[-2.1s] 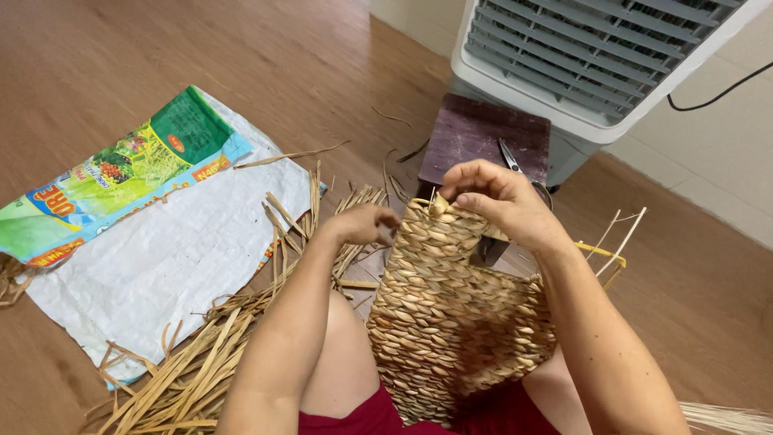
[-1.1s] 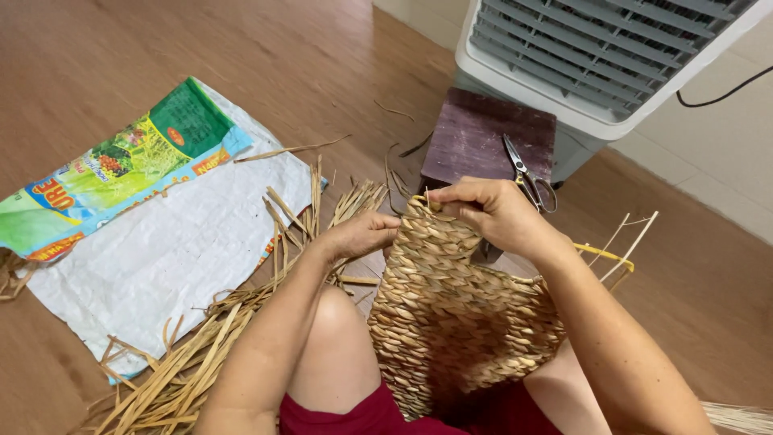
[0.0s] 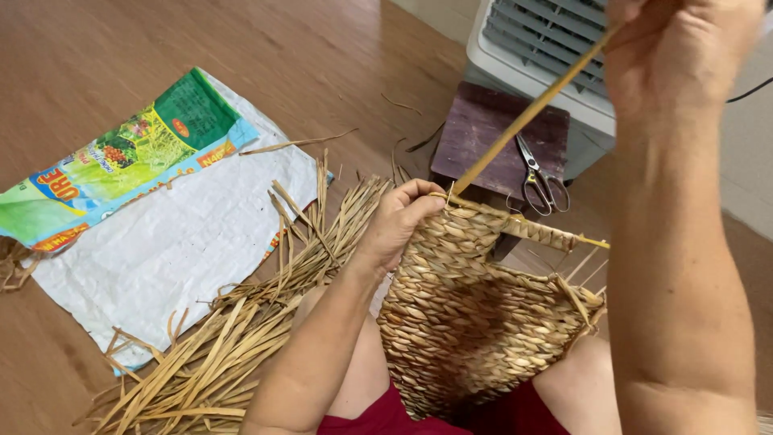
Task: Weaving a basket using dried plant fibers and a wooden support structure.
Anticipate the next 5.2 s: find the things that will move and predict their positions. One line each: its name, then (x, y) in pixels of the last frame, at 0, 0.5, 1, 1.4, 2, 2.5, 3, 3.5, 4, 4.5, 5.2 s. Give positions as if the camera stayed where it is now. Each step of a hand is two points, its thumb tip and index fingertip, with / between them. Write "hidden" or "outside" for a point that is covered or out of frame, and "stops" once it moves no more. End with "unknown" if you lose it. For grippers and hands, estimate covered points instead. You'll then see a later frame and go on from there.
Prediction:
long dried fiber strand: (531, 111) (514, 140) (507, 124) (469, 137) (461, 143) (457, 130) (482, 178) (458, 186) (447, 195) (451, 196) (444, 195)
left hand: (443, 203)/(445, 196) (442, 200)/(446, 199) (438, 199)/(438, 191) (431, 191)/(446, 189) (431, 194)/(441, 196) (427, 196)/(439, 197) (412, 224)/(413, 232) (402, 212)/(416, 180) (422, 236)/(431, 234) (408, 226)/(415, 232) (427, 217)/(443, 195)
right hand: outside (510, 210)/(524, 200) (475, 206)/(498, 211) (490, 143)/(486, 135) (462, 168)/(449, 156) (433, 163)/(426, 164) (505, 166)/(495, 160) (471, 184)/(458, 172) (469, 197)/(452, 179) (467, 197)/(449, 174) (455, 191)/(447, 184)

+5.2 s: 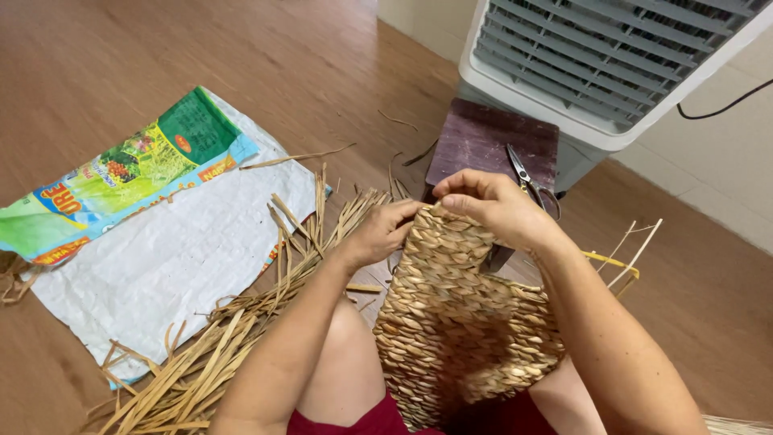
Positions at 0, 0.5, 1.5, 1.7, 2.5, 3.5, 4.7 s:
long dried fiber strand: (435, 205) (436, 184) (437, 176) (435, 177) (439, 195) (430, 167) (506, 111)
left hand: (420, 227)/(435, 206) (434, 170)/(434, 167) (444, 167)/(435, 171) (434, 154)/(435, 171) (437, 187)/(426, 187) (428, 157)/(422, 158) (436, 206)/(439, 203)
right hand: (445, 202)/(437, 195) (456, 191)/(444, 183) (449, 202)/(448, 203) (441, 202)/(448, 207) (441, 200)/(446, 198) (443, 194)/(435, 194) outside/(579, 18)

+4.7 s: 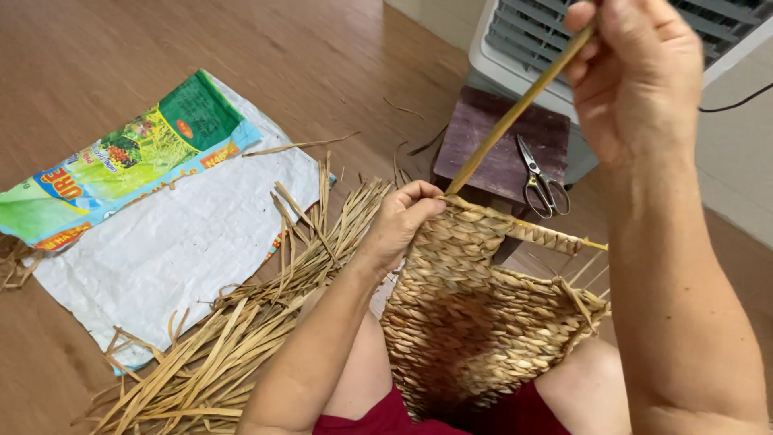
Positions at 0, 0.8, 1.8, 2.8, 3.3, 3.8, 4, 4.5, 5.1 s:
long dried fiber strand: (519, 106) (465, 206) (460, 202) (454, 192) (460, 203) (412, 222) (444, 193) (416, 186) (362, 100)
left hand: (442, 203)/(445, 200) (440, 206)/(444, 197) (438, 193)/(448, 197) (406, 208)/(403, 212) (428, 210)/(448, 190) (398, 242)/(404, 239) (435, 220)/(450, 220) (397, 185)/(405, 191) (323, 175)/(261, 165)
right hand: outside/(601, 10) (477, 214)/(502, 214) (477, 218)/(493, 220) (458, 227)/(458, 201) (472, 215)/(460, 189) (470, 190)/(456, 169) (462, 194)/(448, 186) (465, 189)/(447, 176) (383, 161)/(381, 156)

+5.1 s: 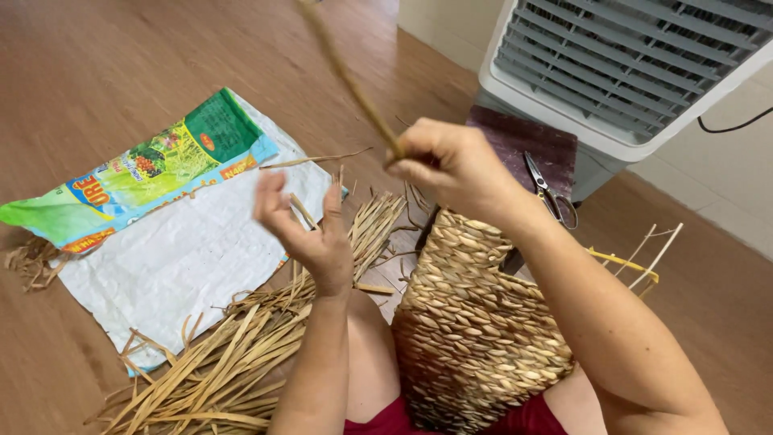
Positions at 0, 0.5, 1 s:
long dried fiber strand: (374, 118) (562, 179) (471, 192)
left hand: (337, 188)/(279, 178) (438, 197)/(443, 195) (436, 194)/(447, 200)
right hand: (393, 175)/(392, 171) (639, 154)/(616, 140) (483, 235)/(498, 232)

